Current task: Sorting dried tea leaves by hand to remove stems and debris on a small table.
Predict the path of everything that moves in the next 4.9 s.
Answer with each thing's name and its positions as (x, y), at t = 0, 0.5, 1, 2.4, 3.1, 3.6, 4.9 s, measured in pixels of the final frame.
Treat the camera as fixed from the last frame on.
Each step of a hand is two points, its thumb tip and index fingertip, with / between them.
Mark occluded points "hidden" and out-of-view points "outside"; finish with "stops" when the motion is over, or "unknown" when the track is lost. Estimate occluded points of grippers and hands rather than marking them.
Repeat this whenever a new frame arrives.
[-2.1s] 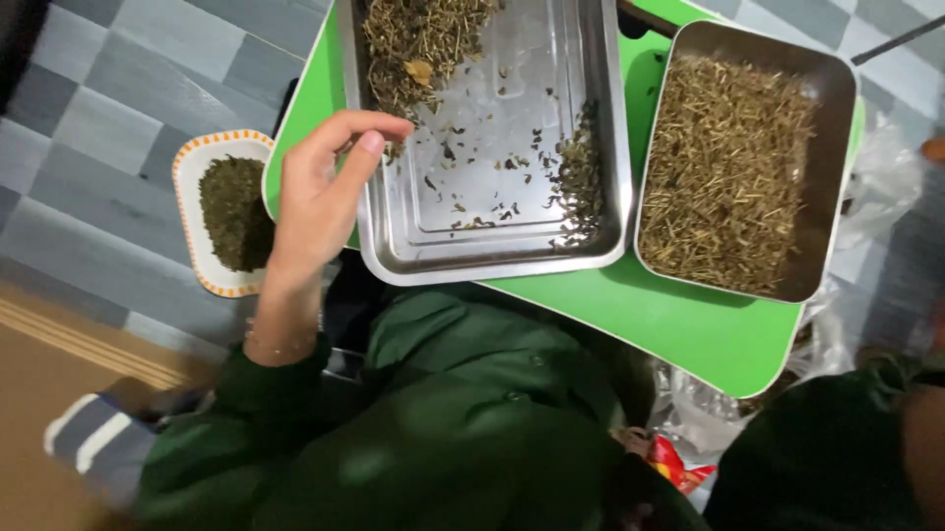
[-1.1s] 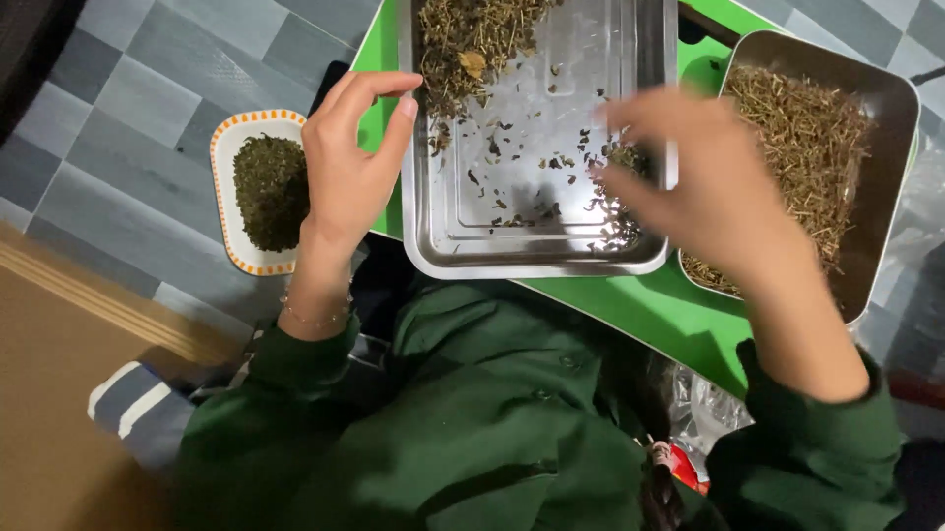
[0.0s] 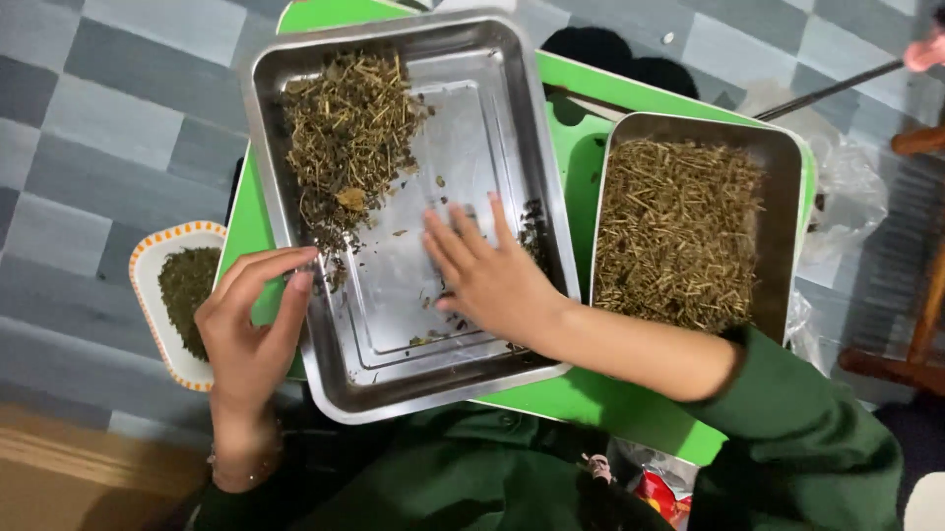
dark green tea leaf fragments: (532, 243) (513, 264) (512, 295) (512, 295) (506, 284) (510, 295) (513, 276)
left hand: (309, 274)/(314, 257) (311, 280)/(310, 262) (357, 282)/(352, 263) (420, 235)/(449, 240) (470, 263)/(479, 249) (468, 271)/(469, 276) (299, 216)/(305, 198)
right hand: (433, 309)/(417, 236) (449, 418)/(407, 315) (459, 205)/(455, 194) (647, 322)/(656, 309) (645, 350)/(656, 334) (644, 362)/(648, 349) (829, 313)/(830, 305)

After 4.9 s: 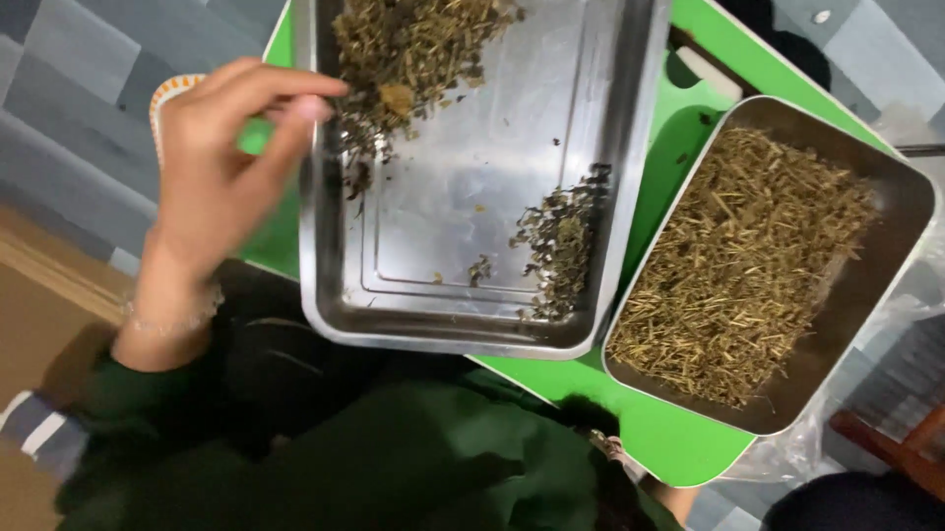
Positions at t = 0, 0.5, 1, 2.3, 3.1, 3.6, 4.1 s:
dark green tea leaf fragments: (563, 243) (563, 243) (563, 243) (581, 237) (539, 293) (525, 293) (558, 250)
left hand: (333, 113)/(344, 92) (357, 168)/(307, 108) (347, 160)/(319, 107) (389, 255)/(370, 248) (395, 258)/(383, 246) (373, 239)/(356, 231) (357, 231)/(348, 225)
right hand: (898, 358)/(905, 349) (878, 343)/(883, 335) unknown

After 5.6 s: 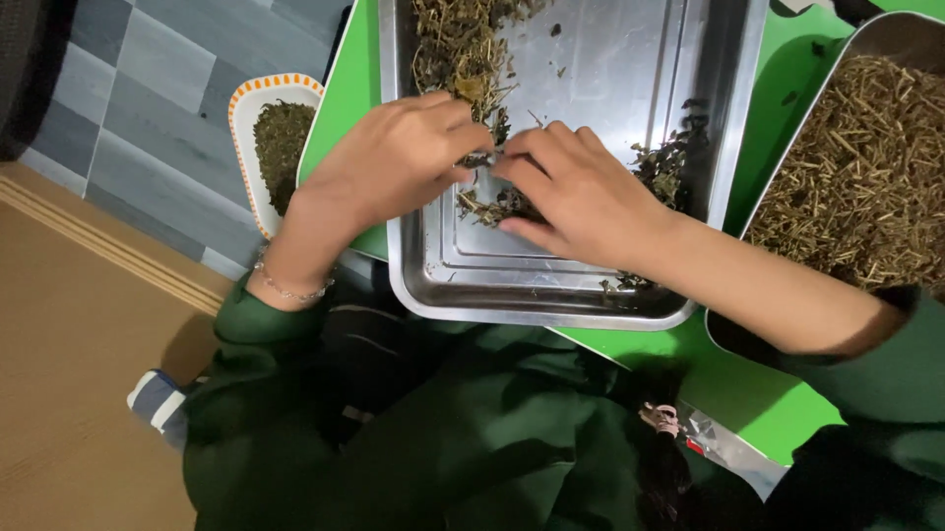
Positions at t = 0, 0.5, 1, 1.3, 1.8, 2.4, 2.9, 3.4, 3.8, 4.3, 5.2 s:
left hand: (460, 165)/(477, 142) (481, 138)/(493, 124) (445, 174)/(431, 160) (434, 148)/(423, 142) (429, 167)/(418, 164) (465, 219)/(478, 187) (510, 182)/(516, 176) (499, 165)/(504, 150) (446, 87)/(478, 72) unknown
right hand: (509, 222)/(496, 171) (486, 250)/(468, 193) (512, 167)/(517, 163) (517, 168)/(515, 159) (538, 115)/(538, 112) (552, 103)/(555, 98) (551, 106)/(553, 97) (564, 156)/(550, 145) (538, 195)/(524, 188) (523, 240)/(521, 225) (576, 174)/(581, 171)

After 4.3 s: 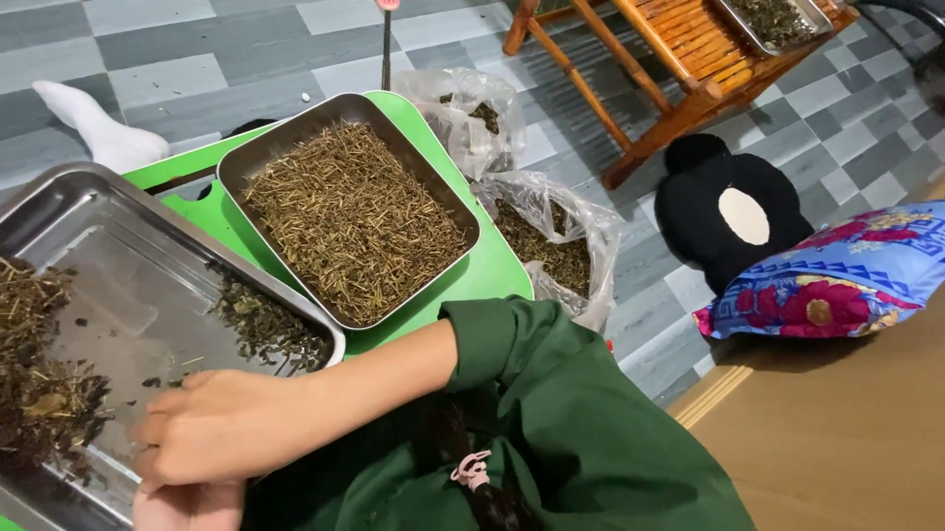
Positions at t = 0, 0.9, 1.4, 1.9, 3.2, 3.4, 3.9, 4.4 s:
small bunch of tea stems: hidden (151, 530) outside (181, 515) outside outside (167, 530) (175, 530)
right hand: (193, 470)/(182, 466) (248, 402)/(249, 398) (237, 414)/(233, 410) (185, 438)/(156, 449) (164, 522)/(152, 522) (228, 447)/(215, 448) (238, 426)/(218, 428) (237, 430)/(233, 425)

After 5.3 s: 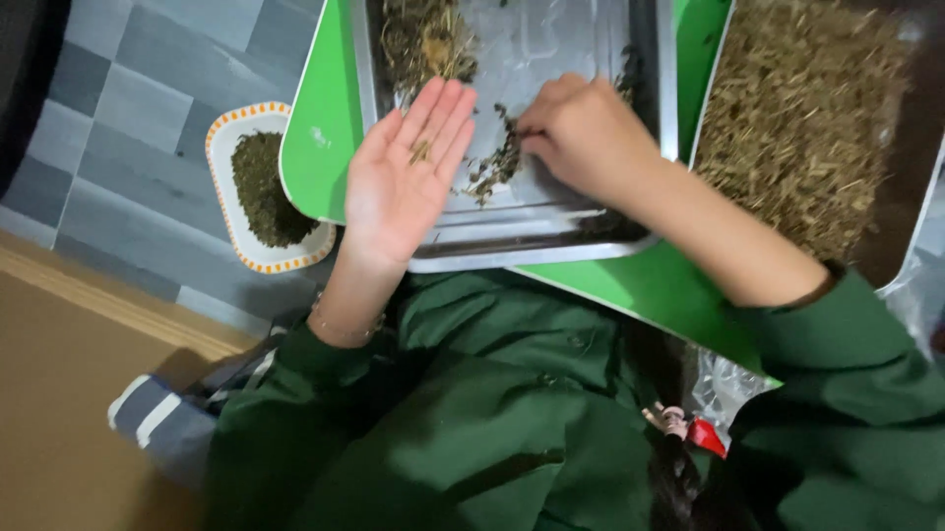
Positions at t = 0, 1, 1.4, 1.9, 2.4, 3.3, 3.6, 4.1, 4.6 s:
small bunch of tea stems: (419, 150) (432, 162) (457, 166) (409, 153) (410, 152) (416, 156) (413, 151) stops
left hand: (396, 116)/(438, 86) (407, 122)/(446, 99) (435, 129)/(482, 106) (381, 114)/(424, 83) (382, 115)/(424, 85) (390, 118)/(429, 94) (390, 120)/(421, 104) (382, 119)/(410, 102) (380, 115)/(406, 96)
right hand: (535, 144)/(528, 134) (529, 143)/(537, 140) (486, 159)/(491, 142) (514, 140)/(510, 136) (519, 137)/(517, 132) (545, 133)/(533, 128) (527, 155)/(526, 149) (522, 134)/(538, 153) (560, 145)/(563, 144)

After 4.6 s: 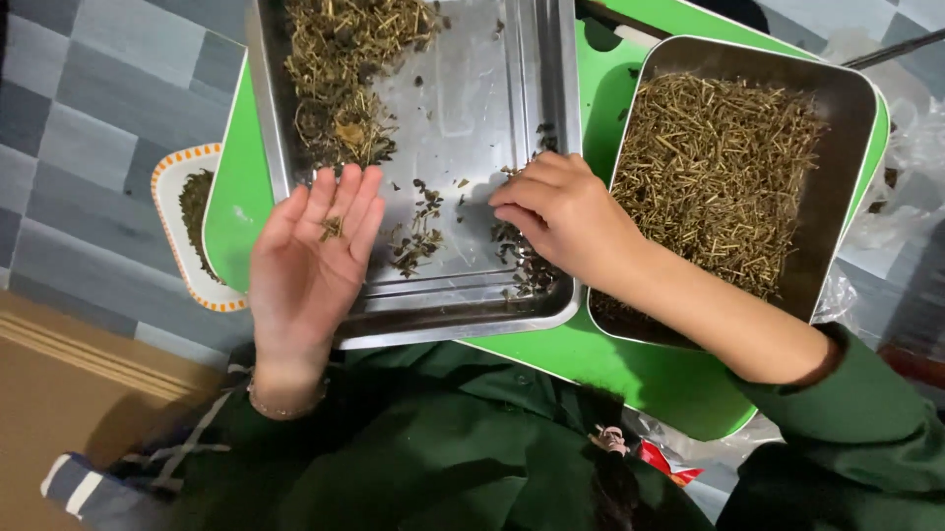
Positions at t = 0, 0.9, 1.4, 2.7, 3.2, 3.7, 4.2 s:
small bunch of tea stems: (331, 227) (331, 246) (348, 244) (393, 265) (407, 278) (345, 270) (394, 270)
left hand: (298, 191)/(322, 172) (298, 216)/(320, 196) (321, 214)/(352, 192) (375, 238)/(413, 214) (390, 247)/(403, 240) (311, 226)/(314, 250) (386, 244)/(422, 219)
right hand: (490, 210)/(492, 210) (454, 226)/(448, 219) (459, 217)/(452, 215) (463, 221)/(452, 219) (425, 253)/(412, 237) (489, 239)/(472, 227) (448, 246)/(444, 235)

